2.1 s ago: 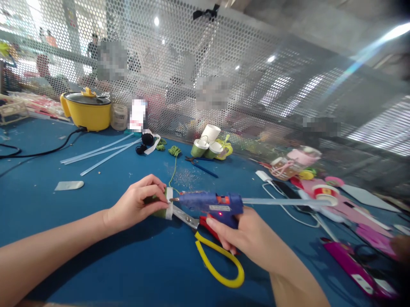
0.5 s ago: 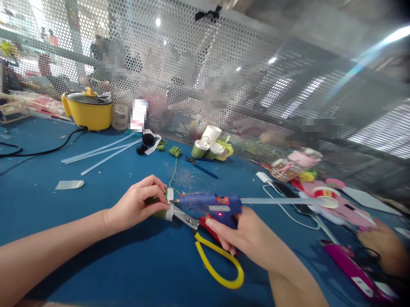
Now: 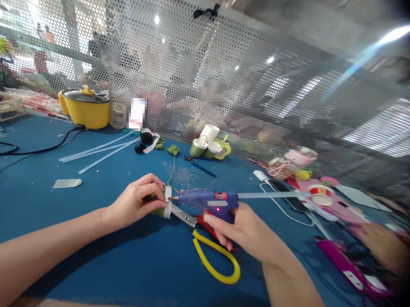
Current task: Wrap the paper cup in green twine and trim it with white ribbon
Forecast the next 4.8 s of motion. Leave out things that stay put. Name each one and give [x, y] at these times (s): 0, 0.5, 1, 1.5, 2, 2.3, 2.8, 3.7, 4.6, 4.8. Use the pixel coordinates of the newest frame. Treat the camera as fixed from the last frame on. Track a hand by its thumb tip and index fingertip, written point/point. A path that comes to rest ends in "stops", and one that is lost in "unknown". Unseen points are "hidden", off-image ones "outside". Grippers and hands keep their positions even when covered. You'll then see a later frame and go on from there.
left hand: [166, 202]/[163, 204] [166, 202]/[163, 205] [165, 195]/[166, 194] [164, 222]/[167, 188] [166, 226]/[168, 187] [166, 226]/[170, 188] [164, 224]/[168, 187] [165, 223]/[165, 187] [168, 225]/[168, 187] [168, 224]/[168, 188]
right hand: [201, 213]/[213, 226] [203, 210]/[212, 222] [204, 209]/[221, 229] [203, 215]/[212, 229] [202, 214]/[206, 223] [201, 210]/[207, 221] [201, 210]/[206, 221] [201, 213]/[208, 224] [202, 212]/[205, 219] [203, 215]/[205, 222]

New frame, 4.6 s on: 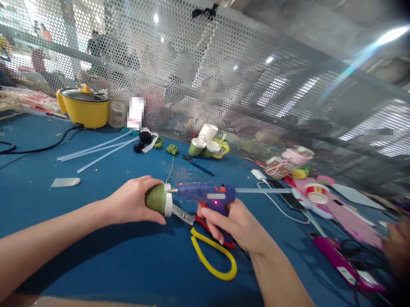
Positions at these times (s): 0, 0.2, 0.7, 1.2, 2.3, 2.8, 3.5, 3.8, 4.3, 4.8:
blue hot glue gun: [210, 194] [211, 198] [212, 196] [214, 186] [206, 192] [206, 188] [207, 192] [204, 193] [204, 196] [206, 200]
left hand: [166, 222]/[166, 186] [167, 222]/[167, 187] [167, 225]/[169, 186] [166, 222]/[167, 184] [167, 225]/[173, 191] [167, 220]/[167, 183] [168, 218]/[167, 182] [168, 217]/[168, 181] [166, 212]/[175, 190] [165, 212]/[173, 187]
right hand: [200, 209]/[203, 216] [200, 212]/[202, 219] [201, 211]/[202, 218] [204, 199]/[203, 208] [197, 205]/[194, 212] [195, 200]/[193, 209] [196, 204]/[194, 214] [195, 204]/[192, 214] [197, 213]/[194, 220] [201, 216]/[200, 225]

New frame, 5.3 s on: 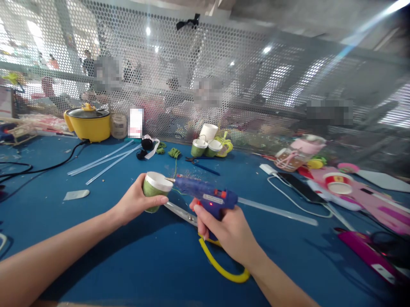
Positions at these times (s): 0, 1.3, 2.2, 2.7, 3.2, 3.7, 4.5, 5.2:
paper cup wrapped in green twine: [156, 190] [161, 192] [164, 196] [157, 186] [153, 184] [153, 185] [165, 195] [151, 167]
blue hot glue gun: [208, 195] [213, 187] [201, 192] [206, 191] hidden hidden [200, 189] [226, 173]
left hand: [169, 197]/[159, 179] [172, 205]/[165, 181] [172, 218]/[172, 183] [163, 200]/[156, 176] [162, 195]/[153, 169] [163, 198]/[154, 171] [173, 211]/[165, 181] [159, 179]/[149, 161]
right hand: [193, 204]/[193, 213] [199, 197]/[196, 204] [195, 205]/[193, 217] [191, 199]/[191, 208] unknown

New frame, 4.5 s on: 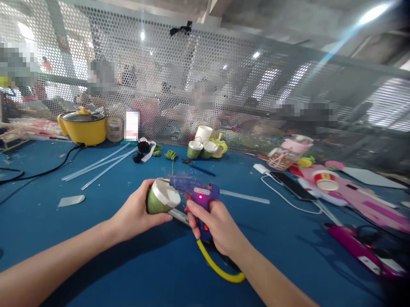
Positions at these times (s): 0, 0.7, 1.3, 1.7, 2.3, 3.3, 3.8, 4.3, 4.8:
paper cup wrapped in green twine: [162, 198] [147, 170] [161, 171] stops
blue hot glue gun: [197, 190] [224, 174] [221, 192] [221, 192] [217, 193] stops
white ribbon: [151, 153] [151, 153] [151, 153] [151, 153] [151, 153] [151, 153] [154, 148] [152, 156] [162, 147]
left hand: [170, 213]/[162, 183] [155, 181]/[145, 164] [156, 184]/[154, 164] [133, 161]/[135, 153] [144, 156]/[152, 150] [159, 183]/[169, 157] [152, 147]/[156, 138] [156, 144]/[157, 140] [150, 145]/[151, 140]
right hand: [186, 198]/[190, 215] [217, 177]/[219, 187] [222, 192]/[228, 202] [225, 196]/[231, 203] [170, 147]/[171, 144] [166, 147]/[166, 144] [169, 141]/[170, 138] [170, 138]/[170, 134] [172, 120]/[172, 117]

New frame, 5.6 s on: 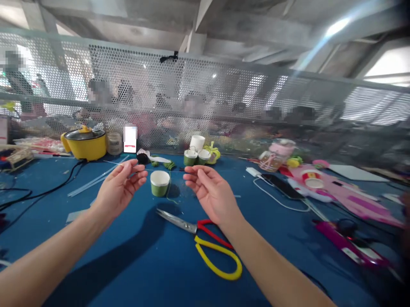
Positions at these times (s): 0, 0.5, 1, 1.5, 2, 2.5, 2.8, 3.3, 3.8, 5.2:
thin silver wire: [168, 172] [162, 193] [170, 199] [171, 252] [169, 252] [169, 254] [169, 257] [170, 258] [171, 262] [155, 232]
left hand: [130, 164]/[137, 162] [126, 175]/[131, 173] [135, 185]/[137, 180] [169, 231]/[164, 232] [171, 230]/[158, 230] [165, 221]/[160, 223] [164, 220]/[159, 221] [164, 220]/[158, 222] [163, 217]/[158, 222] [146, 197]/[140, 202]
right hand: [197, 168]/[195, 168] [207, 180]/[200, 180] [207, 180]/[205, 180] [164, 223]/[161, 218] [162, 222]/[163, 225] [157, 232]/[158, 234] [157, 232]/[157, 234] [157, 233]/[158, 233] [157, 232]/[161, 232] [153, 243]/[160, 245]

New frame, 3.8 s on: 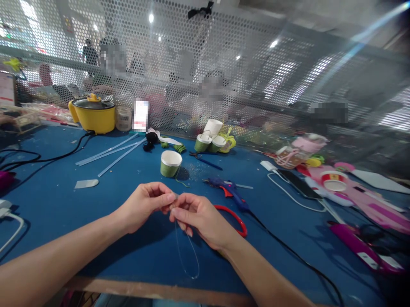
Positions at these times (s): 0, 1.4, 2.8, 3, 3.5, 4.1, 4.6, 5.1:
thin silver wire: [184, 240] [168, 209] [163, 203] [164, 203] [162, 199] [163, 196] stops
left hand: [179, 195]/[171, 200] [161, 173]/[154, 178] [153, 166]/[147, 171] [153, 166]/[147, 171] [146, 160]/[142, 165] stops
right hand: [170, 210]/[174, 211] [166, 220]/[172, 223] [168, 222]/[171, 227] [167, 222]/[172, 226] [171, 217]/[171, 224] [177, 203]/[171, 223] [174, 211]/[170, 223] [172, 211]/[171, 224]

